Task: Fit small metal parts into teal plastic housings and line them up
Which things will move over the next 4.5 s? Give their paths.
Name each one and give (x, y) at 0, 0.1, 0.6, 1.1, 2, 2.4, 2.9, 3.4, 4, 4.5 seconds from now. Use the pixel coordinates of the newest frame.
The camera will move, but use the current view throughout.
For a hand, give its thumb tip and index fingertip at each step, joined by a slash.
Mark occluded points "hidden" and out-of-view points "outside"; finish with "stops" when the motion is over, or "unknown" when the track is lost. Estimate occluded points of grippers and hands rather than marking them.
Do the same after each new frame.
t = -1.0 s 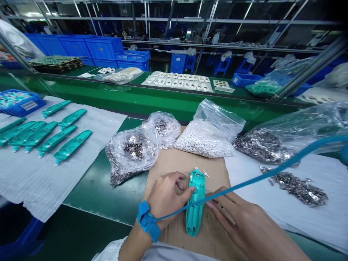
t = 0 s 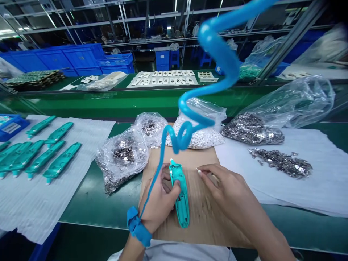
teal plastic housing: (180, 194) (180, 196) (187, 200) (187, 199) (187, 201) (187, 201) (187, 203) (187, 202) (187, 201) (186, 199)
small white plastic clip: (199, 171) (196, 176) (188, 176) (192, 174) (189, 176) (193, 176) (189, 178) (190, 179) (192, 179) (200, 180)
small wooden stick: hidden (218, 186) (208, 183) (211, 181) (212, 185) (215, 181) (211, 183) (210, 181) (208, 180) (213, 179)
left hand: (180, 179)/(174, 169) (183, 179)/(178, 173) (187, 186)/(183, 186) (185, 186)/(185, 180) (185, 185)/(186, 176) (186, 185)/(186, 180) (188, 189)/(187, 180) (189, 190)/(187, 174) (188, 193)/(186, 170) (185, 188)/(182, 172)
right hand: (201, 172)/(197, 173) (198, 176)/(195, 177) (187, 176)/(190, 183) (191, 175)/(192, 177) (194, 178)/(190, 178) (195, 175)/(195, 173) (192, 177)/(191, 176) (192, 184)/(185, 183) (196, 182)/(196, 185) (203, 181)/(205, 185)

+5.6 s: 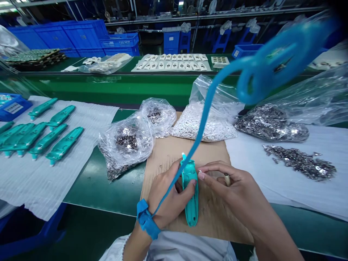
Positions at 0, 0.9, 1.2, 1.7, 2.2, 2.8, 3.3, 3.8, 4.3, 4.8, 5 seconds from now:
teal plastic housing: (190, 191) (189, 191) (189, 191) (189, 190) (192, 187) (190, 188) (190, 188) (188, 187) (186, 178) (191, 181) (188, 183)
small white plastic clip: (200, 173) (203, 171) (199, 169) hidden hidden (199, 171) (200, 174) (198, 169) (193, 159) (198, 160) (195, 161)
small wooden stick: (227, 181) (229, 180) (226, 180) (224, 179) (222, 179) (220, 183) (219, 186) (216, 188) (214, 190) hidden hidden
left hand: (193, 181)/(190, 164) (193, 182)/(196, 170) (194, 184)/(196, 172) (198, 189)/(198, 167) (199, 193)/(202, 167) (192, 179)/(195, 167) (193, 180)/(198, 170) (188, 173)/(190, 163) (185, 166)/(189, 161) (190, 169)/(187, 164) (189, 170)/(188, 166)
right hand: (201, 172)/(198, 174) (202, 172)/(203, 175) (200, 172)/(201, 176) (199, 171)/(200, 175) (199, 171)/(205, 183) (198, 173)/(190, 174) (197, 175)/(193, 178) (196, 172)/(191, 172) (195, 178)/(191, 173) (295, 165)/(293, 163) (274, 157)/(271, 156)

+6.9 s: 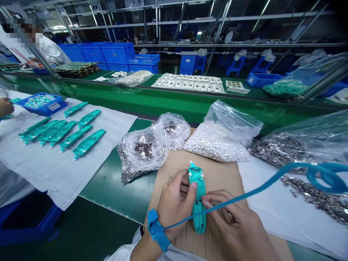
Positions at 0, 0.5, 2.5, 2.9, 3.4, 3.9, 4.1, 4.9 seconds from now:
teal plastic housing: (198, 199) (198, 198) (202, 199) (207, 204) (204, 202) (206, 203) (205, 204) (205, 212)
small metal spring contact: hidden hidden hidden (218, 228) (215, 234) (215, 235) (218, 239) hidden
left hand: (197, 184)/(195, 173) (197, 183)/(195, 173) (188, 193)/(204, 193) (196, 211)/(206, 201) (202, 215)/(203, 202) (202, 214)/(204, 203) (203, 217)/(202, 206) (205, 227)/(205, 213)
right hand: (207, 203)/(203, 205) (207, 204)/(199, 206) (300, 196)/(300, 201) (228, 233)/(214, 230) (230, 243)/(216, 244) (226, 241)/(216, 246) (224, 241)/(227, 250) (250, 181)/(239, 174)

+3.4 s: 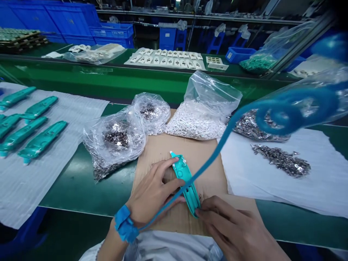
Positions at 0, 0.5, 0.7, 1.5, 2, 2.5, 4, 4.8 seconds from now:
teal plastic housing: (186, 184) (187, 185) (187, 186) (187, 194) (185, 194) (186, 194) (184, 188) (176, 172)
small wooden stick: hidden hidden hidden (210, 185) (203, 189) (199, 187) (222, 194) hidden
small metal spring contact: (196, 212) (196, 213) (199, 217) hidden hidden hidden hidden (195, 186)
left hand: (184, 197)/(185, 185) (184, 197)/(185, 185) (185, 199)/(185, 189) (187, 208)/(187, 195) (187, 206)/(186, 196) (186, 206)/(188, 197) (182, 198)/(184, 193) (166, 177)/(173, 171)
right hand: (210, 218)/(197, 221) (206, 216)/(198, 223) (204, 218)/(208, 226) (228, 158)/(218, 152) (208, 168)/(205, 161) (203, 169)/(205, 175) (255, 172)/(222, 161) (199, 186)/(198, 210)

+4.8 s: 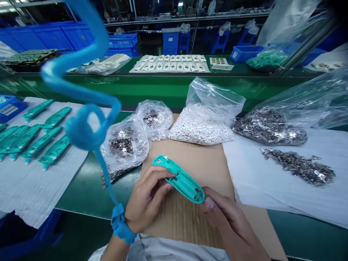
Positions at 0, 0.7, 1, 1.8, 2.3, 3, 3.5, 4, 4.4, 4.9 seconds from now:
teal plastic housing: (179, 179) (182, 183) (183, 183) (182, 182) (182, 183) (181, 183) (182, 183) stops
small metal spring contact: (197, 194) (202, 200) (202, 197) (202, 199) (201, 203) (201, 203) (202, 202) (201, 203) stops
left hand: (169, 184)/(175, 178) (185, 197)/(183, 186) (185, 196)/(184, 186) (185, 197)/(183, 186) (185, 198)/(184, 187) (185, 196)/(181, 189) (185, 197)/(181, 189) (186, 197)/(182, 189) stops
right hand: (201, 195)/(201, 219) (233, 178)/(222, 178) (214, 197)/(203, 197) (215, 204)/(207, 208) (212, 205)/(202, 208) (211, 207)/(202, 207) (212, 207)/(205, 210) (212, 212)/(204, 210) (211, 214)/(210, 217) (234, 200)/(217, 189)

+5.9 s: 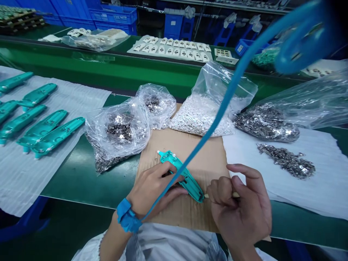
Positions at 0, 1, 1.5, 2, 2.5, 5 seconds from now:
small wooden stick: (222, 195) (229, 207) (216, 206) (209, 207) hidden hidden
left hand: (188, 191)/(185, 181) (186, 194)/(183, 182) (187, 192)/(184, 182) (187, 192)/(181, 182) (183, 192)/(179, 180) (69, 142)/(63, 129)
right hand: (234, 176)/(230, 170) (240, 192)/(246, 208) (225, 192)/(227, 209) (206, 198)/(207, 212) (221, 202)/(212, 195) unknown

